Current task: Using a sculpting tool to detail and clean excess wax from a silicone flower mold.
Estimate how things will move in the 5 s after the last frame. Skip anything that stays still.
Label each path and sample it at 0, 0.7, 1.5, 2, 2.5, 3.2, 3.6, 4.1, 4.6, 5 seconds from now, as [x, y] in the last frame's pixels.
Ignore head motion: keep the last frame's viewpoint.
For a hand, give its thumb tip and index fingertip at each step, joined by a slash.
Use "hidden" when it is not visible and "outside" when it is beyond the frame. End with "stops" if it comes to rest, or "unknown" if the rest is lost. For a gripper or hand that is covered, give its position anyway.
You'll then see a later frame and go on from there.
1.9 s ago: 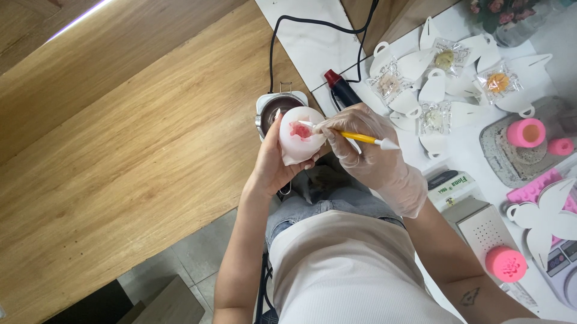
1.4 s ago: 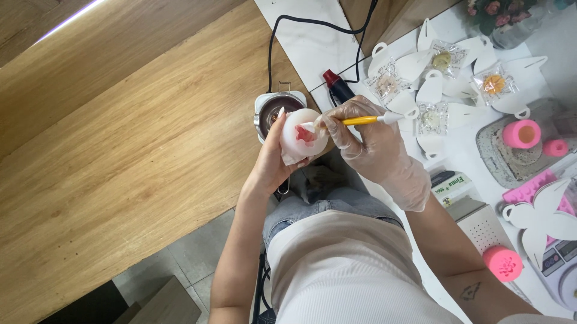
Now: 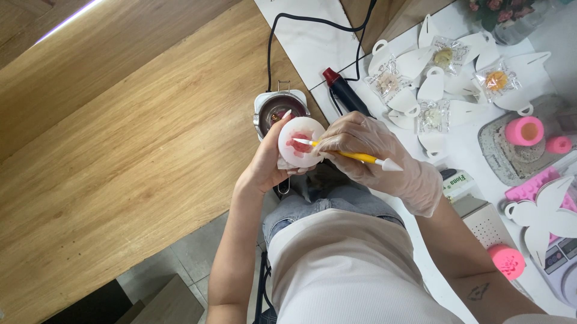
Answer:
yellow sculpting tool with white tips: [348, 153] [355, 150] [355, 150] [355, 150] [355, 148] [353, 149] [357, 145] [360, 147] [354, 147] [356, 147]
right hand: [324, 157]/[320, 147] [329, 151]/[327, 143] [330, 151]/[327, 144] [329, 151]/[326, 145] [330, 150]/[328, 143] [328, 151]/[326, 142] [330, 146]/[332, 139] stops

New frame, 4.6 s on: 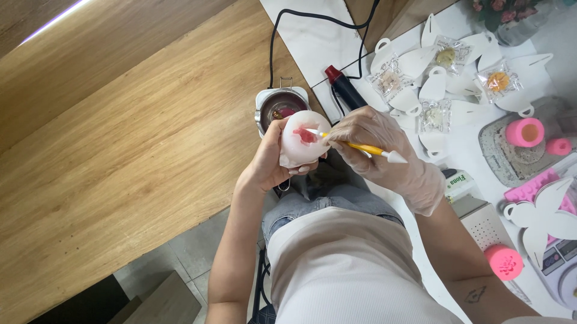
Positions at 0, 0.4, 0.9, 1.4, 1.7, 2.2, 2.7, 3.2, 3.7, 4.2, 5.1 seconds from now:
yellow sculpting tool with white tips: [356, 146] [358, 146] [361, 143] [360, 145] [360, 146] [359, 147] [361, 146] [362, 149] [359, 150] [355, 148] [338, 160]
left hand: [284, 119]/[319, 133] [285, 118]/[320, 136] [286, 118]/[319, 136] [288, 117]/[320, 134] [289, 116]/[320, 130] [288, 117]/[318, 131] [288, 118]/[319, 135] [287, 117]/[323, 134] [291, 117]/[321, 129] [287, 125]/[313, 132] [273, 127]/[300, 128]
right hand: [331, 145]/[333, 137] [334, 144]/[336, 136] [338, 141]/[338, 134] [333, 143]/[335, 136] [335, 144]/[337, 137] [332, 145]/[334, 139] [335, 145]/[338, 139] [333, 146]/[337, 140] [333, 150]/[334, 142] [330, 146]/[332, 141] [314, 161]/[315, 160]

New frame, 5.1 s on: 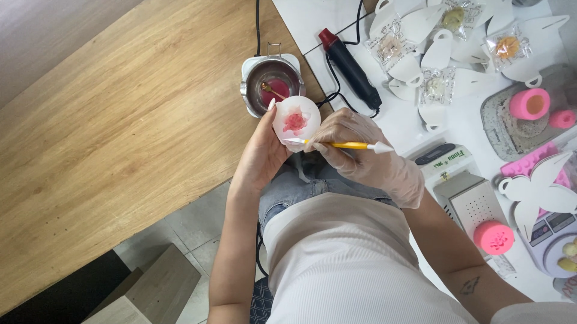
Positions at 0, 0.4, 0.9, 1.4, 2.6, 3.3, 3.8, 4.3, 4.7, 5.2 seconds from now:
white silicone flower mold with red wax: [296, 122] [300, 120] [302, 121] [308, 129] [288, 112] [290, 117] [290, 118] [292, 121] stops
yellow sculpting tool with white tips: [341, 145] [349, 139] [363, 120] [355, 120] [335, 119] [339, 119] [339, 115] [336, 114] [328, 113] [323, 111]
left hand: [268, 105]/[298, 105] [275, 102]/[301, 102] [275, 106]/[300, 102] [286, 111]/[307, 107] [262, 100]/[285, 98] [266, 106]/[284, 98] [267, 109]/[285, 103] [269, 112]/[284, 104] [276, 114]/[290, 109] [276, 116]/[290, 111]
right hand: [315, 146]/[315, 144] [324, 140]/[326, 138] [341, 122]/[340, 125] [342, 126]/[338, 129] [314, 115]/[313, 118] [314, 117]/[313, 120] [315, 116]/[314, 121] [312, 121]/[311, 120] [305, 123]/[307, 122] [304, 122]/[306, 118]

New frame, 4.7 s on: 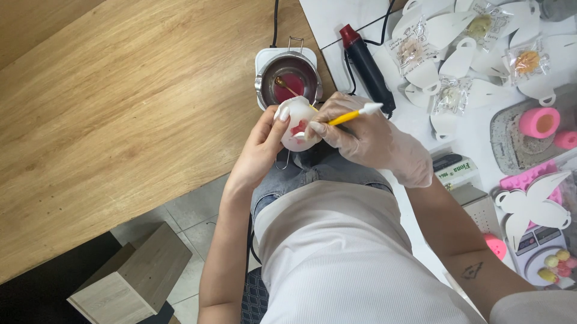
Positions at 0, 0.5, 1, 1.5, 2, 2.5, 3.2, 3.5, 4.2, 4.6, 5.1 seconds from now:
yellow sculpting tool with white tips: [339, 121] [335, 119] [352, 116] [349, 122] [343, 120] [348, 118] [342, 128] [338, 123] [335, 122] [341, 119] [340, 117]
left hand: [283, 114]/[297, 109] [283, 116]/[296, 110] [269, 110]/[288, 102] [271, 109]/[289, 102] [270, 108]/[294, 106] [266, 107]/[290, 100] [273, 109]/[290, 105] [272, 108]/[294, 108] [264, 110]/[286, 110] stops
right hand: [314, 130]/[316, 128] [314, 129]/[316, 124] [332, 123]/[328, 129] [328, 131]/[328, 140] [322, 128]/[319, 132] [329, 125]/[325, 127] [317, 138]/[320, 142] [314, 136]/[316, 137] [313, 131]/[314, 133] [318, 128]/[318, 133] [316, 122]/[318, 126]

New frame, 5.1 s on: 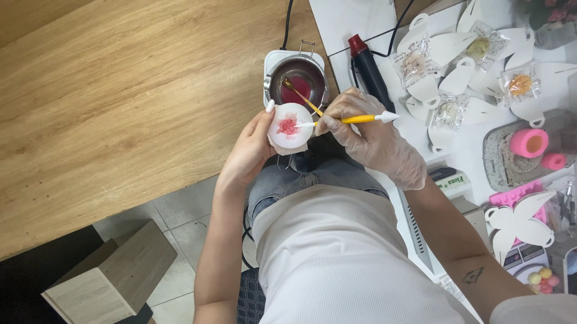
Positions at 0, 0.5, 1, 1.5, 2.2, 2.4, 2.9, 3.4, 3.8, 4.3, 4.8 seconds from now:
white silicone flower mold with red wax: [290, 127] [289, 121] [285, 111] [284, 105] [279, 94] [282, 91] [289, 91] [282, 98] [278, 104] [273, 106] [270, 102]
yellow sculpting tool with white tips: [348, 120] [336, 119] [347, 116] [350, 118] [354, 115] [355, 115] [359, 114] [351, 128] [345, 129] [337, 130] [364, 121]
left hand: [268, 107]/[289, 114] [264, 107]/[292, 108] [261, 107]/[276, 88] [249, 95]/[271, 80] [275, 99]/[261, 62] [279, 99]/[265, 61] [282, 95]/[274, 62] [271, 102]/[267, 65] [269, 110]/[261, 70] [253, 112]/[265, 66] [252, 102]/[253, 67]
right hand: [325, 122]/[325, 127] [314, 113]/[313, 113] [326, 106]/[323, 107] [329, 104]/[325, 107] [329, 95]/[327, 93] [330, 94]/[326, 93] [337, 89]/[331, 92] [327, 109]/[325, 107] [318, 109]/[320, 109] [316, 111]/[311, 115] [339, 103]/[331, 113]

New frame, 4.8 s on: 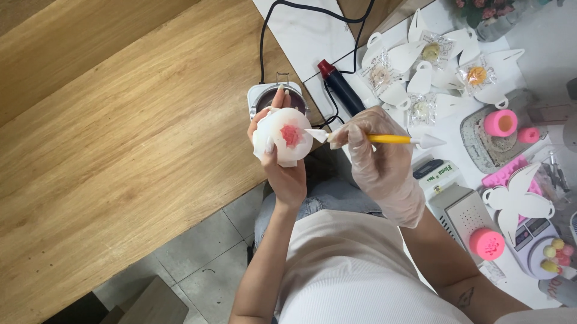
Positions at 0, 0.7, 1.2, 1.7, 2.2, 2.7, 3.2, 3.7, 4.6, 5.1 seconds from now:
yellow sculpting tool with white tips: [375, 139] [355, 144] [354, 141] [364, 123] [357, 129] [339, 148] [346, 145] [344, 146] [340, 145] [348, 140]
left hand: [269, 138]/[264, 107] [275, 138]/[263, 108] [276, 131]/[269, 112] [272, 128]/[276, 108] [269, 122]/[287, 102] [288, 126]/[295, 106] [288, 123]/[292, 104] [287, 124]/[293, 106] [284, 124]/[301, 111] [276, 120]/[297, 108]
right hand: [351, 127]/[343, 137] [337, 139]/[334, 138] [330, 131]/[328, 135] [352, 115]/[346, 124] [337, 123]/[335, 131] [318, 141]/[316, 133] [323, 137]/[326, 132] [322, 136]/[324, 134] [314, 137]/[318, 133] [323, 131]/[321, 133]

